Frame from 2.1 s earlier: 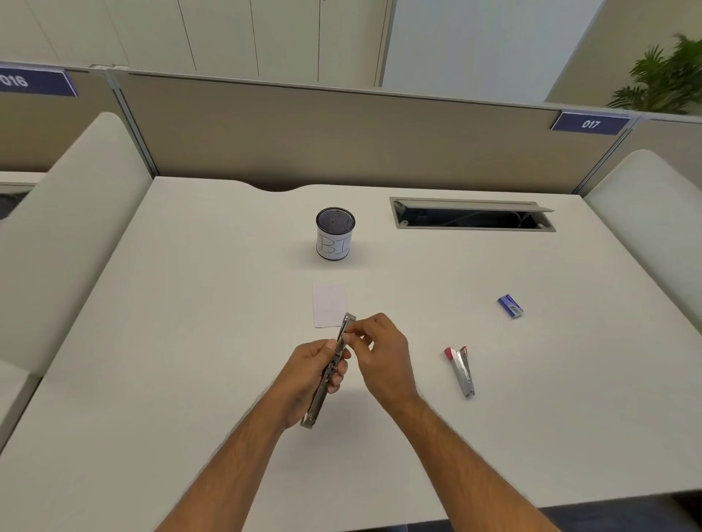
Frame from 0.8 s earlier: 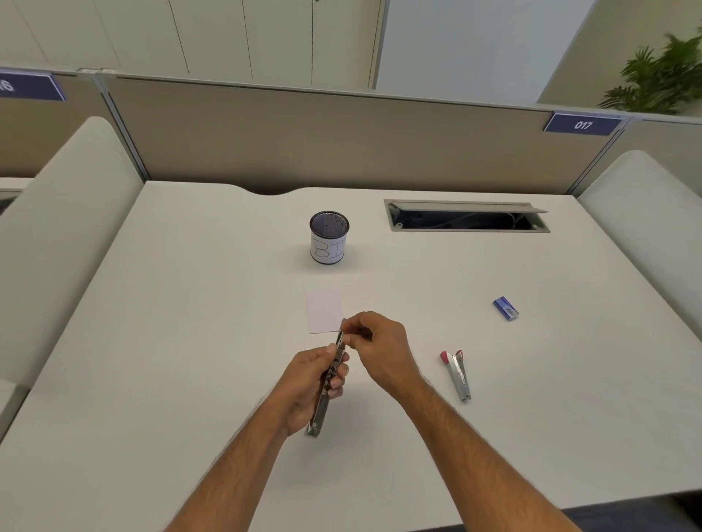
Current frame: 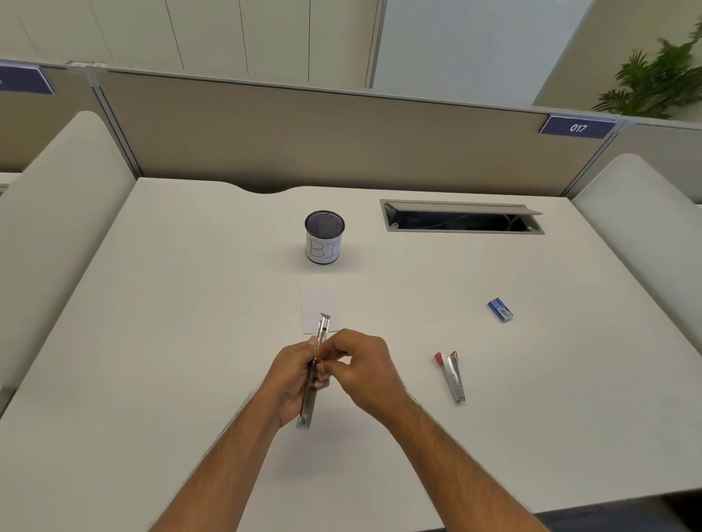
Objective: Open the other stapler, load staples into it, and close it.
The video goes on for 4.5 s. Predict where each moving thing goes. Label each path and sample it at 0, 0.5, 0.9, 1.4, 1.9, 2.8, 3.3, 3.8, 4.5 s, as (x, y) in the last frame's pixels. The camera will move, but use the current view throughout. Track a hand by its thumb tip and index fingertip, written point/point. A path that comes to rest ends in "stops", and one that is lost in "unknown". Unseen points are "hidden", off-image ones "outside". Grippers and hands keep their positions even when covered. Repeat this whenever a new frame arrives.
long opened metal stapler: (314, 371) (319, 369) (326, 365) (317, 372) (318, 376) (316, 380) (320, 388) (319, 396) (309, 399)
left hand: (322, 341)/(338, 353) (324, 337)/(338, 353) (330, 333)/(345, 348) (322, 337)/(337, 355) (324, 341)/(343, 359) (317, 347)/(336, 363) (317, 362)/(332, 372) (318, 386)/(321, 389) (313, 393)/(319, 384)
right hand: (328, 366)/(316, 357) (346, 336)/(340, 333) (345, 338)/(343, 336) (330, 351)/(322, 352) (330, 355)/(329, 360) (348, 338)/(342, 334) (327, 347)/(343, 357) (324, 354)/(344, 365) (349, 347)/(345, 339)

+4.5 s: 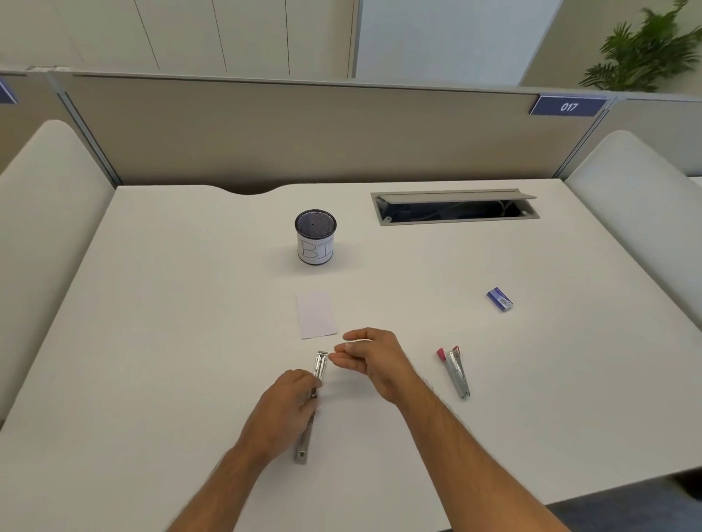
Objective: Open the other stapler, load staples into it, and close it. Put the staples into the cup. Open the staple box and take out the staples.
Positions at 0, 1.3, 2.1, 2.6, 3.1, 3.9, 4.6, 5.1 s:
small blue staple box: (499, 299) (499, 299) (499, 299) (498, 298) (496, 296) (503, 290) (476, 295) (454, 292)
left hand: (315, 400)/(321, 392) (291, 240)/(297, 241) (314, 239)/(316, 244) (427, 286)/(422, 282) (480, 293)/(474, 291) (501, 282)/(492, 280) (473, 297)/(465, 295) (450, 287)/(444, 286)
right hand: (349, 351)/(345, 344) (335, 230)/(332, 225) (355, 235)/(353, 228) (481, 296)/(471, 291) (509, 299)/(508, 297) (508, 292)/(511, 290) (492, 309)/(499, 304) (480, 319)/(483, 308)

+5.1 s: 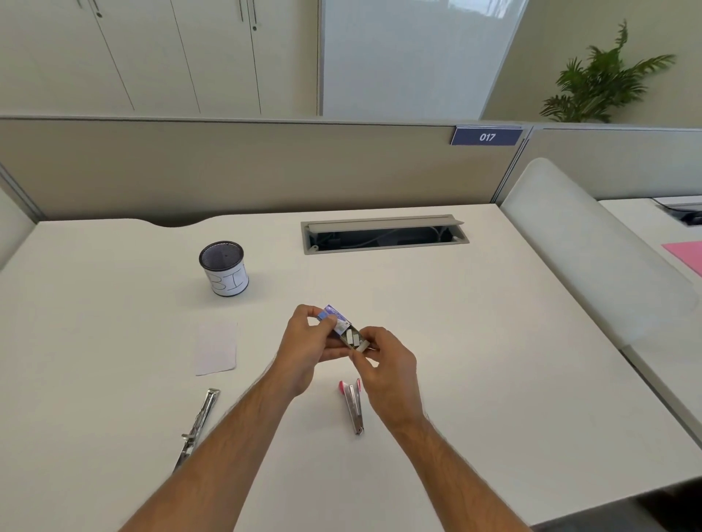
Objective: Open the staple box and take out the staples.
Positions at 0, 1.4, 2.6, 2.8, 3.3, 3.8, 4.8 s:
small blue staple box: (338, 324) (329, 319) (331, 322) (331, 322) (330, 321) (335, 309) (330, 317)
left hand: (332, 319)/(328, 317) (325, 318)/(326, 317) (325, 319)/(328, 322) (323, 318)/(327, 320) (321, 318)/(325, 319) (328, 305)/(327, 306) (323, 315)/(322, 314)
right hand: (355, 351)/(356, 340) (351, 332)/(344, 332) (350, 330)/(344, 336) (351, 328)/(348, 330) (355, 335)/(348, 328) (354, 332)/(348, 330) (356, 325)/(354, 324)

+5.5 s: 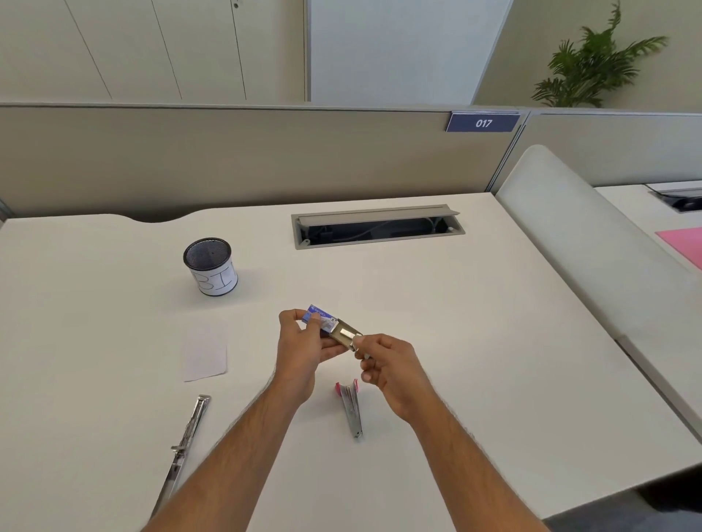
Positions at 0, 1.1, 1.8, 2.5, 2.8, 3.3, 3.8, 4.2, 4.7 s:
small blue staple box: (325, 321) (326, 318) (332, 322) (331, 323) (333, 324) (332, 325) (335, 326) (336, 327) (339, 331)
left hand: (315, 316)/(313, 315) (320, 313)/(316, 299) (329, 317)/(329, 308) (340, 320)/(330, 307) (343, 320)/(330, 312) (342, 319)/(330, 317) (341, 317)/(337, 319) (344, 322)/(343, 318) (348, 328)/(346, 321)
right hand: (355, 341)/(352, 348) (362, 338)/(358, 330) (368, 338)/(366, 332) (372, 338)/(369, 332) (374, 338)/(370, 332) (378, 333)/(373, 323) stops

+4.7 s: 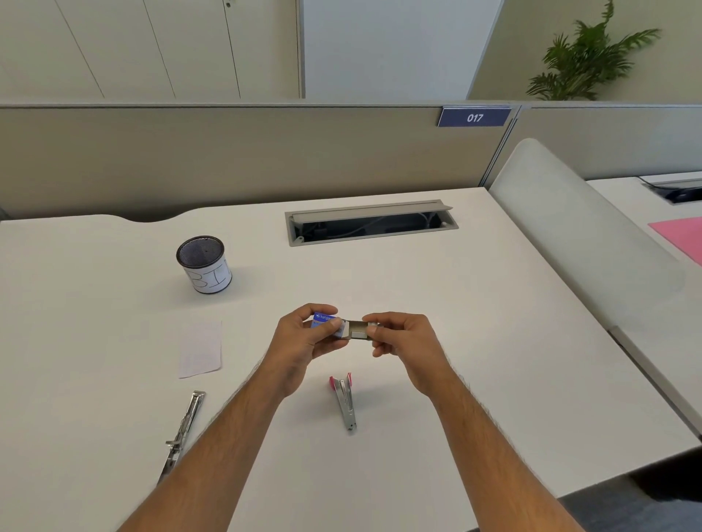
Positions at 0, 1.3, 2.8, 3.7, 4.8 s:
small blue staple box: (330, 325) (344, 332) (347, 332) (379, 322) (403, 305)
left hand: (340, 321)/(337, 315) (356, 330)/(358, 325) (357, 331)/(358, 325) (359, 319)/(355, 315) (358, 313)/(367, 312)
right hand: (371, 331)/(364, 322) (365, 337)/(363, 330) (366, 336)/(370, 334) (394, 329)/(396, 331) (410, 308)/(419, 312)

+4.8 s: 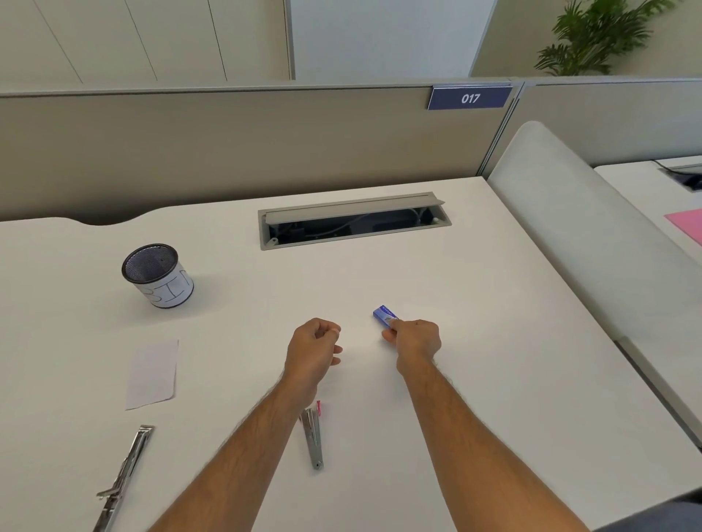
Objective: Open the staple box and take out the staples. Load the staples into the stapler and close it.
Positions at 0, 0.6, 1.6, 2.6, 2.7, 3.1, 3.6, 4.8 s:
long opened metal stapler: (117, 488) (117, 488) (117, 488) (122, 504) stops
small strip of staples: hidden hidden (146, 424) (118, 469) (122, 466) (124, 466) hidden hidden
left hand: (329, 332)/(338, 331) (318, 344)/(320, 346) (141, 430)/(146, 421) (114, 516)/(97, 517) (114, 514)/(97, 517) (113, 513)/(97, 515) (111, 514)/(98, 516) (105, 484)/(105, 493)
right hand: (391, 321)/(400, 328) (357, 339)/(354, 341) (140, 440)/(141, 420) (112, 477)/(116, 467) (116, 474)/(122, 464) (124, 473)/(128, 471) (129, 469)/(138, 469) (120, 475)/(128, 468)

